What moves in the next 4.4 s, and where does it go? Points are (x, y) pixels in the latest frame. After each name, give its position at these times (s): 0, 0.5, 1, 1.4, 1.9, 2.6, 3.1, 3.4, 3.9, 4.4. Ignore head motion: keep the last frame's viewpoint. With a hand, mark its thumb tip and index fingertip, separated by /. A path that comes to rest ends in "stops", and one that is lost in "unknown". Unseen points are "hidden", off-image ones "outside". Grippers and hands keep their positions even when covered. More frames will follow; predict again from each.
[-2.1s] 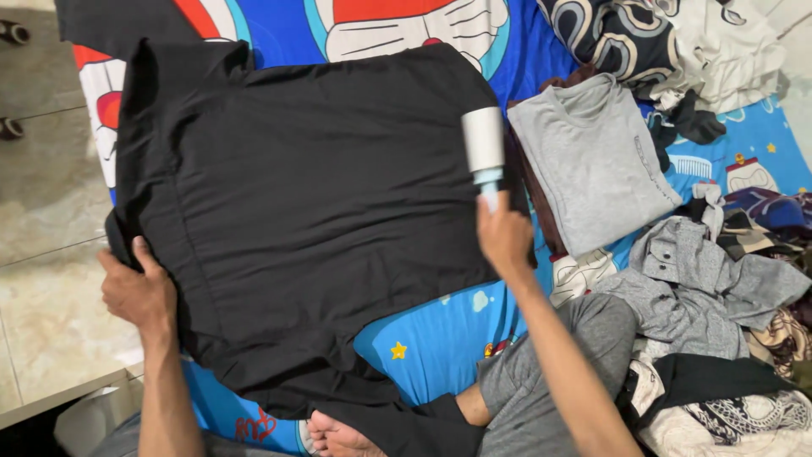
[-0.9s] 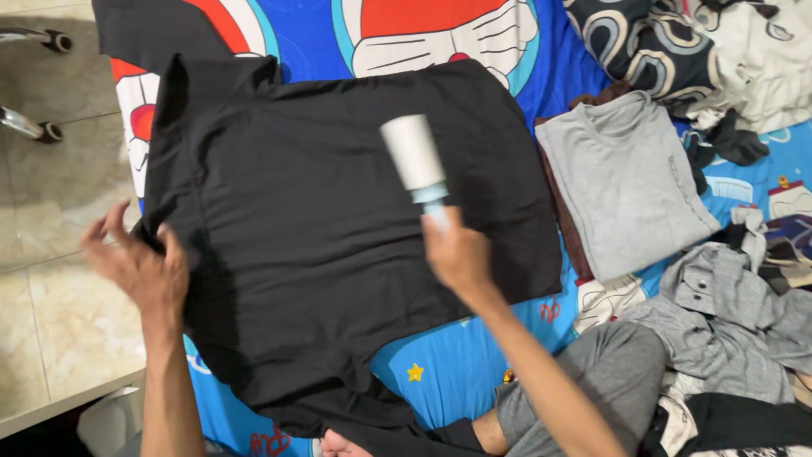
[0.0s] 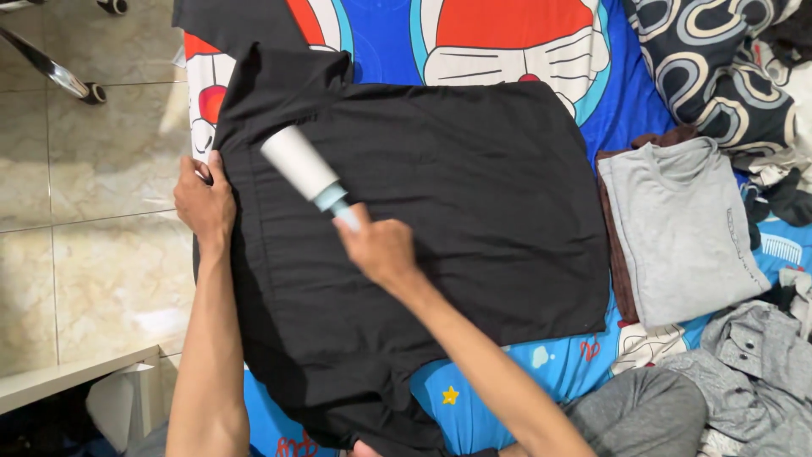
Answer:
white lint roller with light blue handle: (312, 178) (319, 151) (331, 146) (342, 144) (349, 135) (263, 195) (242, 207) (260, 286) (248, 187) (259, 256)
left hand: (213, 154)/(205, 178) (214, 153)/(206, 185) (212, 151)/(204, 186) (211, 151)/(203, 186) (210, 151)/(204, 185) (191, 209)/(208, 211) (190, 218)/(204, 212) (195, 215)/(205, 207) (199, 212)/(210, 208) (204, 210)/(211, 204)
right hand: (345, 218)/(365, 213) (337, 200)/(355, 200) (352, 194)/(369, 194) (370, 179)/(386, 176) (377, 172)/(388, 165) (308, 188)/(312, 176) (289, 210)/(292, 199) (309, 276)/(309, 263) (294, 189)/(303, 181) (310, 255)/(311, 244)

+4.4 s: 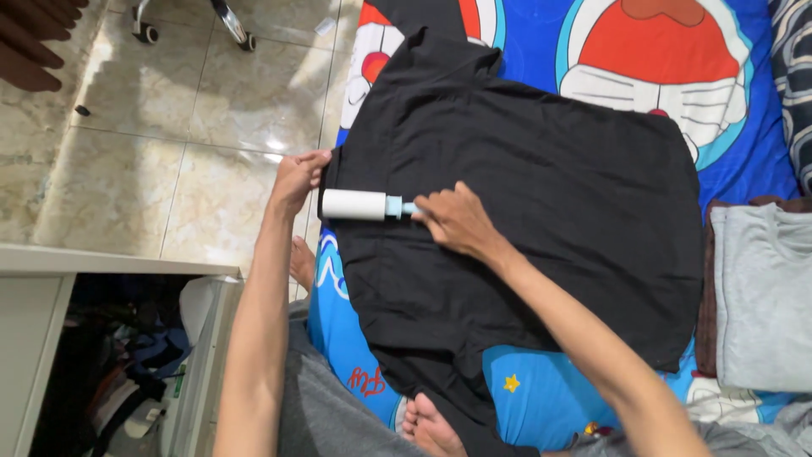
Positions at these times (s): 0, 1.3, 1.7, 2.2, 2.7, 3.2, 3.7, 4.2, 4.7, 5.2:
white lint roller with light blue handle: (373, 206) (460, 144) (632, 134) (536, 170) (660, 157) (644, 172) (656, 193) (633, 197) (578, 191) (720, 188)
left hand: (327, 156)/(331, 153) (336, 151)/(320, 153) (339, 152)/(323, 147) (457, 115)/(459, 88) (468, 122)/(460, 82) (474, 120)/(466, 80) stops
right hand: (416, 218)/(419, 209) (466, 186)/(480, 185) (608, 171)/(623, 176) (541, 212)/(553, 213) (644, 192)/(655, 200) (636, 212)/(651, 217) (652, 229)/(666, 233) (626, 238)/(638, 242) (586, 235)/(594, 242) (686, 215)/(690, 225)

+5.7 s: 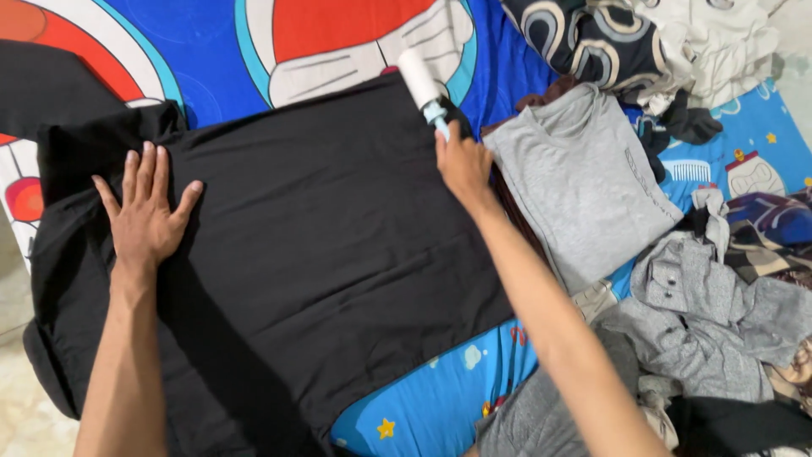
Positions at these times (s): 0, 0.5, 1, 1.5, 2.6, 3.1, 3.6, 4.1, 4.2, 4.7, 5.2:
white lint roller with light blue handle: (426, 94) (430, 300) (511, 296) (476, 292) (274, 398) (294, 381) (327, 392) (311, 452) (258, 422) outside (594, 173)
left hand: (196, 187)/(156, 147) (246, 276)/(213, 246) (208, 366)/(177, 334) outside (146, 437)/(122, 403) (127, 452)/(107, 418) outside/(195, 413) outside outside outside outside
right hand: (434, 135)/(449, 133) (441, 348)/(454, 330) (503, 349)/(521, 346) (490, 353)/(505, 344) (340, 381)/(337, 373) (363, 375)/(354, 365) (362, 397)/(358, 382) (347, 439)/(333, 425) (301, 417)/(289, 404) outside/(292, 449) (582, 218)/(583, 207)

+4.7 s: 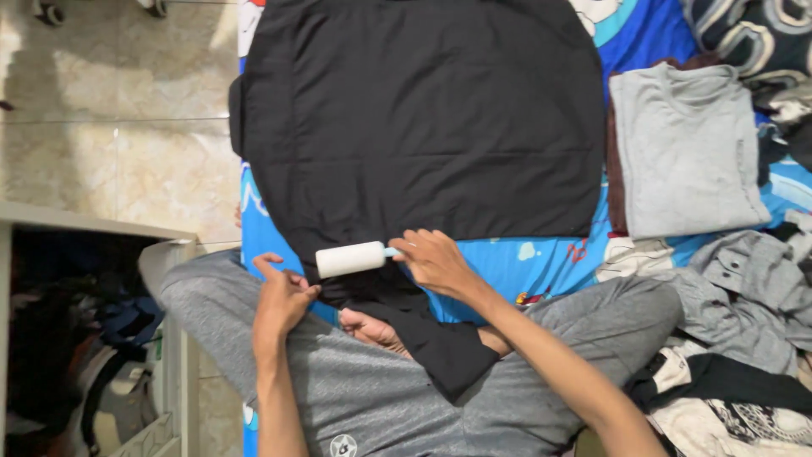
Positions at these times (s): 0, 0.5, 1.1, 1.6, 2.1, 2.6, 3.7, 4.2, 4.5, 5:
white lint roller with light blue handle: (369, 255) (719, 140) (403, 200) (679, 159) (714, 159) (690, 167) stops
black long-sleeved shirt: (411, 123) (411, 123) (411, 123) (411, 123) (411, 123) (411, 123) (411, 123) (408, 98) (401, 95) (402, 105)
left hand: (316, 284)/(278, 259) (300, 222)/(256, 208) (262, 190)/(249, 160) (297, 191)/(281, 167) (377, 182)/(371, 181) (204, 219)/(200, 224) (254, 237)/(288, 209) (270, 126)/(267, 140) (263, 142)/(250, 142) (257, 161)/(238, 146)
right hand: (400, 256)/(396, 244) (689, 177)/(693, 171) (432, 208)/(426, 190) (668, 191)/(680, 180) (696, 186)/(707, 185) (682, 196)/(713, 185) (600, 213)/(587, 200) (590, 121)/(590, 116) (580, 127)/(596, 115) (580, 173)/(603, 143)

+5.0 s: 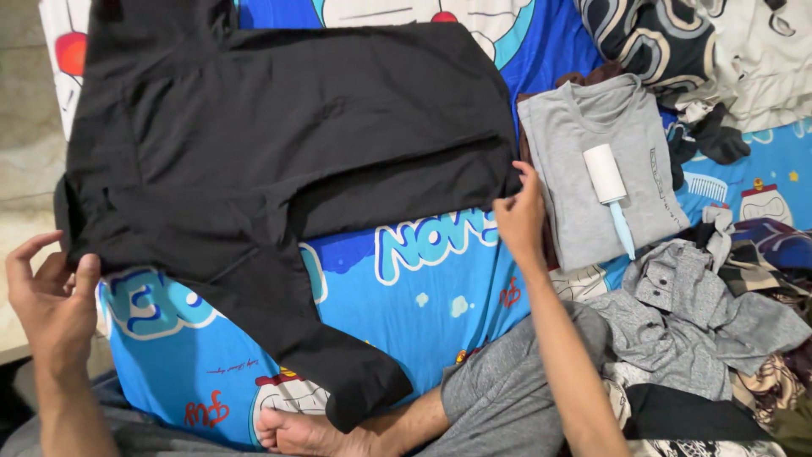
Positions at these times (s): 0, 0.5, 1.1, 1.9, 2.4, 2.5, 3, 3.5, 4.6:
left hand: (95, 258)/(59, 244) (129, 262)/(83, 258) (113, 244)/(123, 250) (118, 249)/(124, 251) (116, 245)/(120, 245) (116, 245)/(120, 247) (107, 245)/(118, 254) (74, 247)/(77, 252) (80, 256)/(91, 262)
right hand: (504, 196)/(523, 163) (479, 204)/(496, 199) (478, 197)/(490, 191) (507, 196)/(518, 172) (517, 193)/(530, 177) (504, 195)/(521, 179) (534, 180)/(530, 171) (513, 197)/(523, 179) (521, 212)/(530, 177)

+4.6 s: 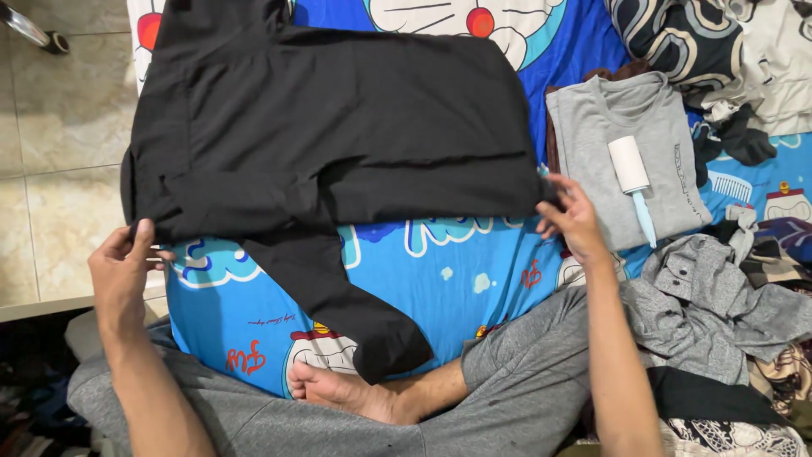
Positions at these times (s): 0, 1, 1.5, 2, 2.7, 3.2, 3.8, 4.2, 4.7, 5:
black long-sleeved shirt: (327, 137) (338, 150) (338, 160) (323, 160) (335, 157) (331, 158) (337, 146) (336, 159) stops
left hand: (146, 223)/(153, 231) (177, 242)/(105, 232) (176, 269)/(107, 252) (180, 258)/(149, 218) (190, 241)/(152, 243) (165, 273)/(134, 255) (94, 271)/(77, 273) (163, 270)/(107, 266) (256, 251)/(254, 233) (260, 234)/(237, 195)
right hand: (541, 207)/(552, 175) (526, 214)/(548, 189) (527, 217)/(551, 191) (375, 358)/(365, 338) (431, 55)/(439, 29) (536, 218)/(544, 212) (524, 226)/(542, 215) (523, 222)/(538, 222) (472, 224)/(475, 200) (404, 251)/(398, 218)

